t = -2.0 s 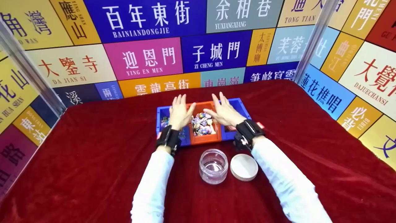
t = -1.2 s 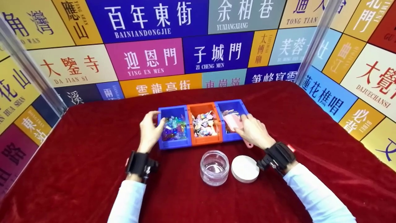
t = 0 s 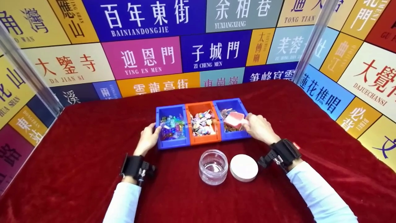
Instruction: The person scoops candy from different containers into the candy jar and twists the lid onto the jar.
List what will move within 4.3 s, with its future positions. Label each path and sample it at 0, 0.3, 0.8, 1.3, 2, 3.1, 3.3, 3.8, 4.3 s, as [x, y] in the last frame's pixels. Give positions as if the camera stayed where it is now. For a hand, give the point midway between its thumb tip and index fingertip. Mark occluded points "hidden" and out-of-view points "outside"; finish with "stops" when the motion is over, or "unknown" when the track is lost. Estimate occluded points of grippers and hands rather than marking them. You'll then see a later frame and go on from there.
pink plastic scoop: [236, 120] [238, 113] [237, 111] [230, 112] [237, 115] [233, 118] [233, 117] [232, 117] [235, 117]
right hand: [249, 120] [251, 113] [242, 116] [236, 115] [247, 113] [241, 120] [240, 119] [242, 121] [244, 120]

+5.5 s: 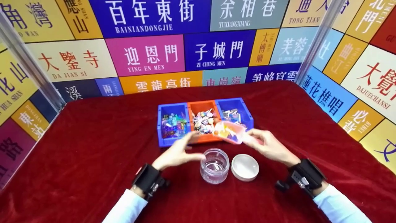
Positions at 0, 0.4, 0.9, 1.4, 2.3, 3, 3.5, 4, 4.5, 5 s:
pink plastic scoop: [233, 133] [231, 148] [236, 151] [233, 149] [232, 146] [230, 143] [228, 130] [218, 124] [213, 121] [209, 118]
scoopful of orange and purple lollipops: [225, 132] [225, 149] [229, 154] [228, 151] [213, 162] stops
left hand: [207, 141] [215, 158] [217, 162] [216, 157] [215, 155] [213, 154] [192, 130] [171, 121] [165, 120] [164, 120]
right hand: [246, 139] [247, 149] [252, 150] [248, 147] [249, 146] [247, 145] [242, 129] [231, 122] [221, 120] [216, 123]

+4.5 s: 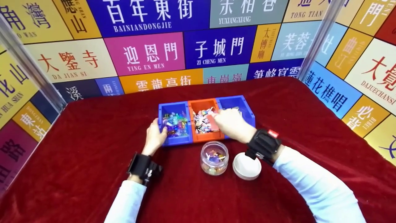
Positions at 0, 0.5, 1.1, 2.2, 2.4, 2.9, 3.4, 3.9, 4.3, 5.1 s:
pink plastic scoop: [213, 120] [209, 117] [210, 121] [207, 116] [206, 117] [207, 117] [206, 117] [206, 116] [207, 115] [214, 112]
right hand: [222, 118] [217, 122] [220, 122] [217, 120] [216, 120] [215, 121] [213, 119] [212, 119] [214, 118] [226, 116]

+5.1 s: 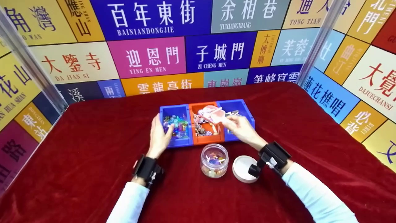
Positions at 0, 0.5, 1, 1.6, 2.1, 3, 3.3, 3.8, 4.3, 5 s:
pink plastic scoop: [215, 115] [220, 121] [227, 136] [232, 144] [234, 143] [235, 141] [234, 152] [224, 150] [222, 144] [199, 123]
scoopful of pink and white lollipops: [209, 113] [212, 119] [218, 134] [223, 145] [220, 154] [214, 158] [211, 158] [212, 159] [214, 161] [213, 158]
left hand: [170, 116] [189, 118] [209, 142] [215, 153] [216, 155] [215, 155] [215, 155] [215, 155] [215, 155] [171, 119]
right hand: [226, 119] [234, 125] [241, 137] [247, 143] [248, 142] [251, 140] [250, 148] [238, 147] [236, 142] [210, 120]

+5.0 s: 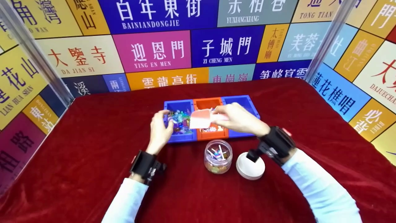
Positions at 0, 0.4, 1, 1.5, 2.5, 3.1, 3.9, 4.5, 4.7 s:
pink plastic scoop: [204, 119] [187, 121] hidden hidden hidden [181, 113] [180, 116] [184, 114] [187, 111]
right hand: [215, 116] [195, 116] [183, 125] [184, 118] [187, 113] [187, 115] [190, 116] [196, 113] [200, 111]

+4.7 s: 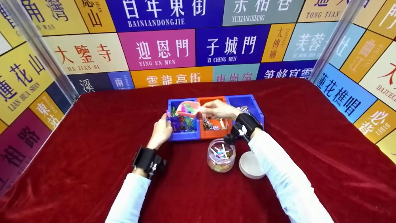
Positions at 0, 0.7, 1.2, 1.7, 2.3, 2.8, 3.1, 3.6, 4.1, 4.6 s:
pink plastic scoop: [191, 110] [211, 110] [228, 122] [238, 141] [240, 142] [244, 141] [244, 139] [238, 126] [218, 120] [218, 119]
scoopful of bright multicolored candies: [187, 110] [204, 110] [220, 121] [232, 142] [233, 145] [220, 152] stops
left hand: [172, 114] [176, 111] [204, 118] [221, 142] [225, 149] [225, 150] [224, 149] [206, 129] [176, 115] [173, 117]
right hand: [204, 110] [227, 111] [245, 125] [255, 139] [256, 141] [258, 140] [258, 139] [251, 126] [228, 116] [229, 117]

